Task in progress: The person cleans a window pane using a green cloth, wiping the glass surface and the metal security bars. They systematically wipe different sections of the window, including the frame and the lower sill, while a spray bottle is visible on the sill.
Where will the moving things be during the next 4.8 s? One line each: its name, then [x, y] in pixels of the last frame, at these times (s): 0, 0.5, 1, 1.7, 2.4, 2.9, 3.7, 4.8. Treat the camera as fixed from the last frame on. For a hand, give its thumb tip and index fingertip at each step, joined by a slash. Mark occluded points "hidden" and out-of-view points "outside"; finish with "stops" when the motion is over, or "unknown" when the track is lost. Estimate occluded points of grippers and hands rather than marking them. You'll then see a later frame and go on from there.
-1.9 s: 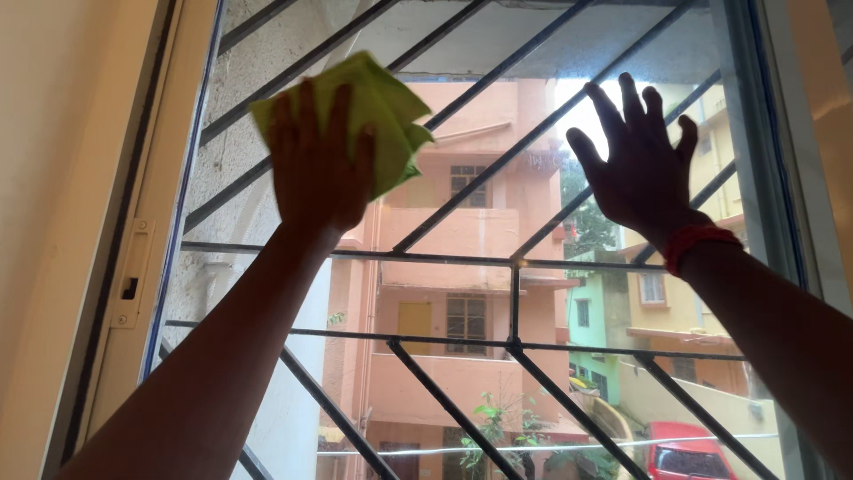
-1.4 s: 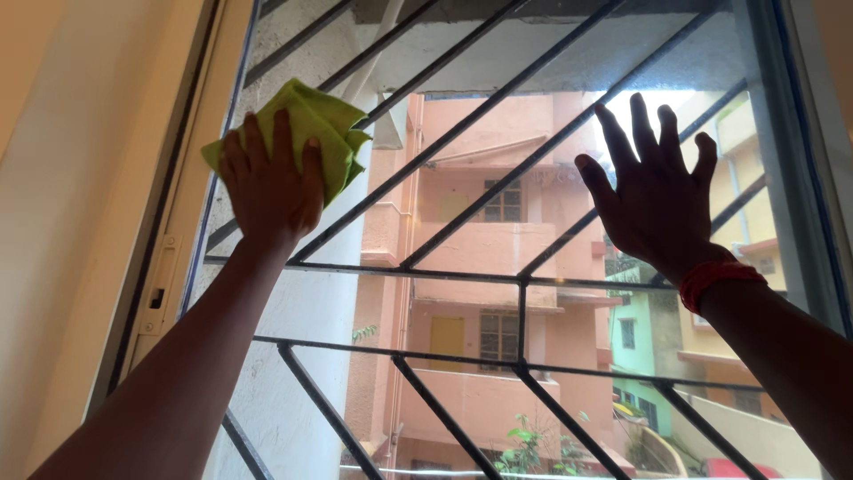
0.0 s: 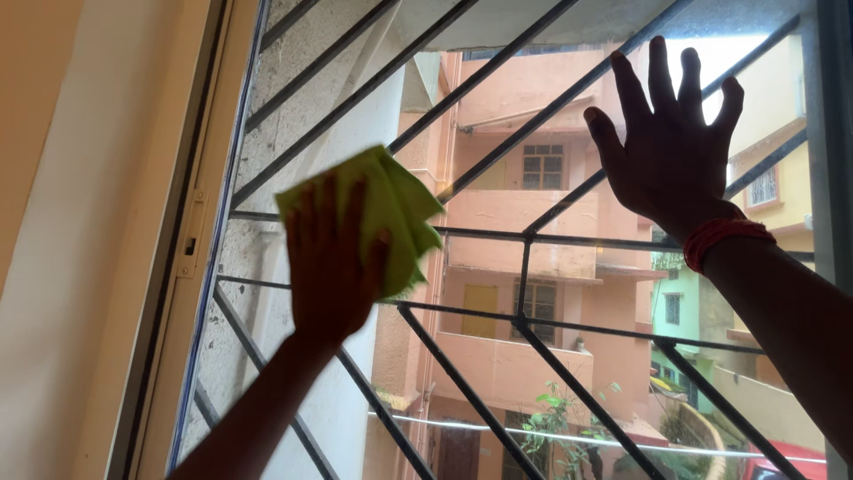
green cleaning cloth: [360, 224] [554, 206] [655, 212] [815, 277] outside outside outside outside
left hand: [377, 233]/[350, 178] [580, 223]/[554, 157] [544, 208]/[558, 172] [529, 230]/[538, 183] [672, 260]/[687, 200] [776, 249]/[767, 193] [774, 251]/[773, 191] outside
right hand: [594, 121]/[624, 54] [600, 133]/[630, 62] [580, 219]/[602, 149] [813, 304]/[787, 237] [807, 239]/outside [832, 274]/outside [811, 41]/outside [837, 244]/outside

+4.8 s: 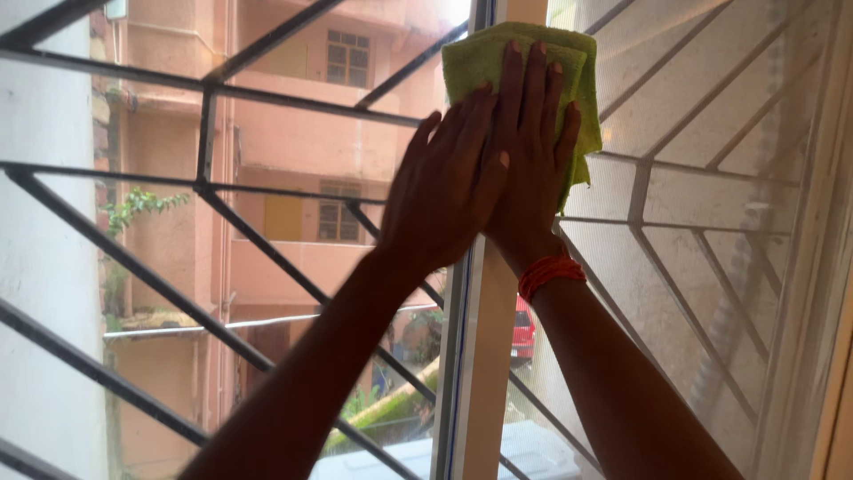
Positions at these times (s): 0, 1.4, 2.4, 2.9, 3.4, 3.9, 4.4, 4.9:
green cleaning cloth: [522, 104] [517, 434] outside outside outside outside outside outside
left hand: [495, 162]/[485, 99] [499, 474]/[477, 418] outside outside outside outside outside outside
right hand: [467, 127]/[514, 59] outside/[504, 430] outside outside outside outside outside outside

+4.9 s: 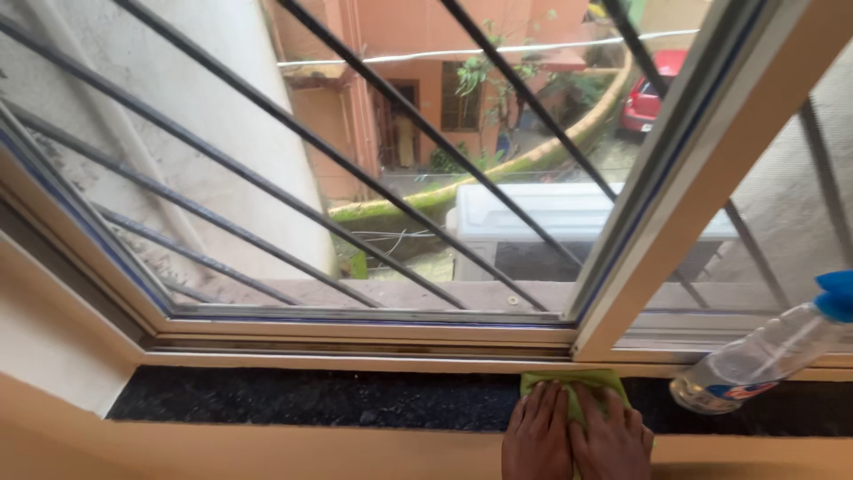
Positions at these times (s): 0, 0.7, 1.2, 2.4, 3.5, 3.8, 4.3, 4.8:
green cleaning cloth: [573, 397] [486, 414] [383, 432] [246, 406] [571, 406] [592, 405] [552, 402] [428, 399]
left hand: [565, 429]/[558, 392] [465, 453]/[465, 410] [349, 449]/[358, 412] [230, 441]/[220, 403] [558, 429]/[558, 392] [573, 418]/[574, 381] [415, 459]/[405, 433] [426, 439]/[398, 404]
right hand: [574, 430]/[580, 389] [480, 441]/[488, 400] [368, 448]/[382, 404] [246, 435]/[232, 396] [577, 428]/[571, 391] [592, 417]/[589, 374] [520, 402]/[538, 375] [428, 407]/[441, 379]

